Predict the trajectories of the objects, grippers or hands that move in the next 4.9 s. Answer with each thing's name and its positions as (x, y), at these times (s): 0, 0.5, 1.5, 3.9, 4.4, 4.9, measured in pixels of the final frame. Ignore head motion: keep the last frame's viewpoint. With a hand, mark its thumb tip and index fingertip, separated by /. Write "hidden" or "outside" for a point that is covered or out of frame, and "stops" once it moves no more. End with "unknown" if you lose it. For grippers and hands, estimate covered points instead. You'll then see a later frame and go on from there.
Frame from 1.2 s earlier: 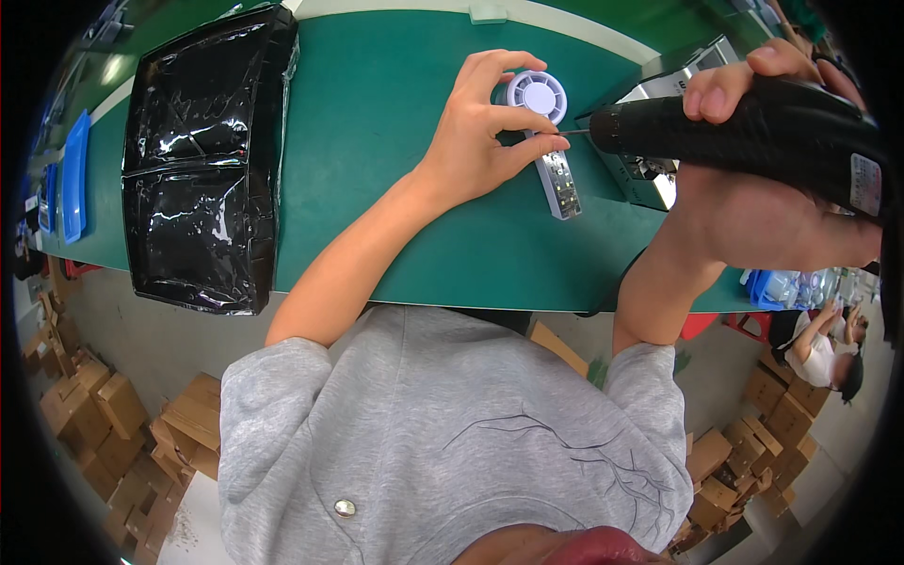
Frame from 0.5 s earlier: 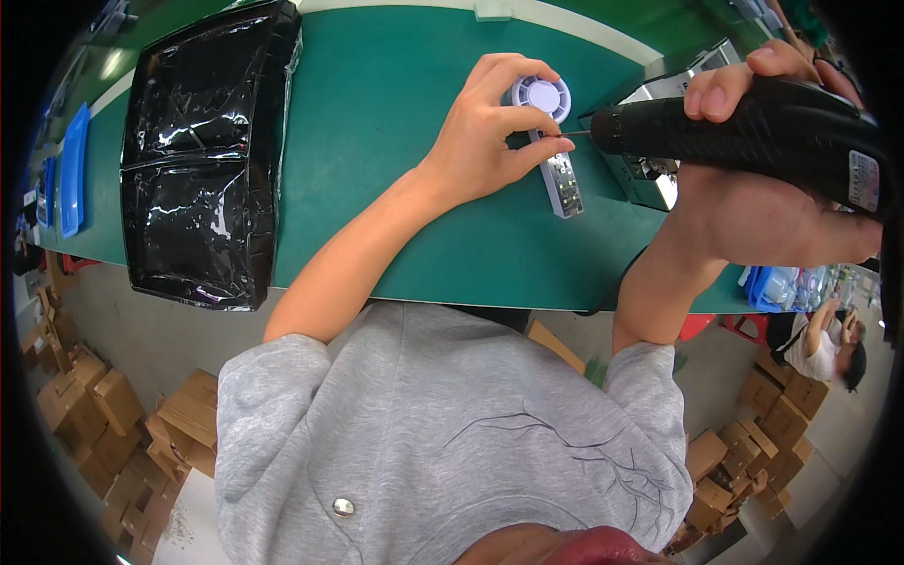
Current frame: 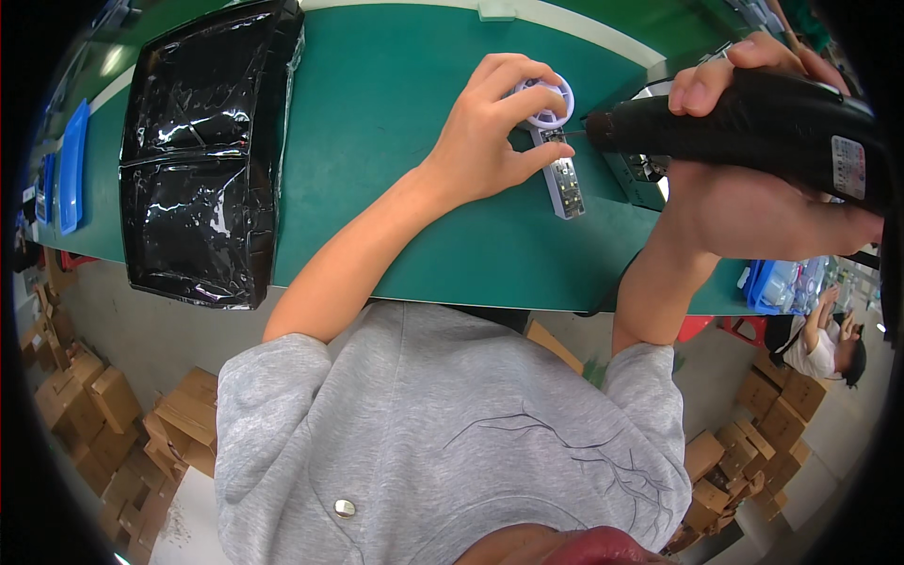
lavender handheld fan with exposed circuit board: (552, 143) (555, 143) (553, 143) (494, 71) stops
black electric screwdriver: (749, 124) (726, 108) (710, 105) hidden hidden (717, 96)
left hand: (560, 149)/(563, 114) (561, 151)/(569, 99) (562, 153)/(568, 109) (518, 87)/(489, 13) stops

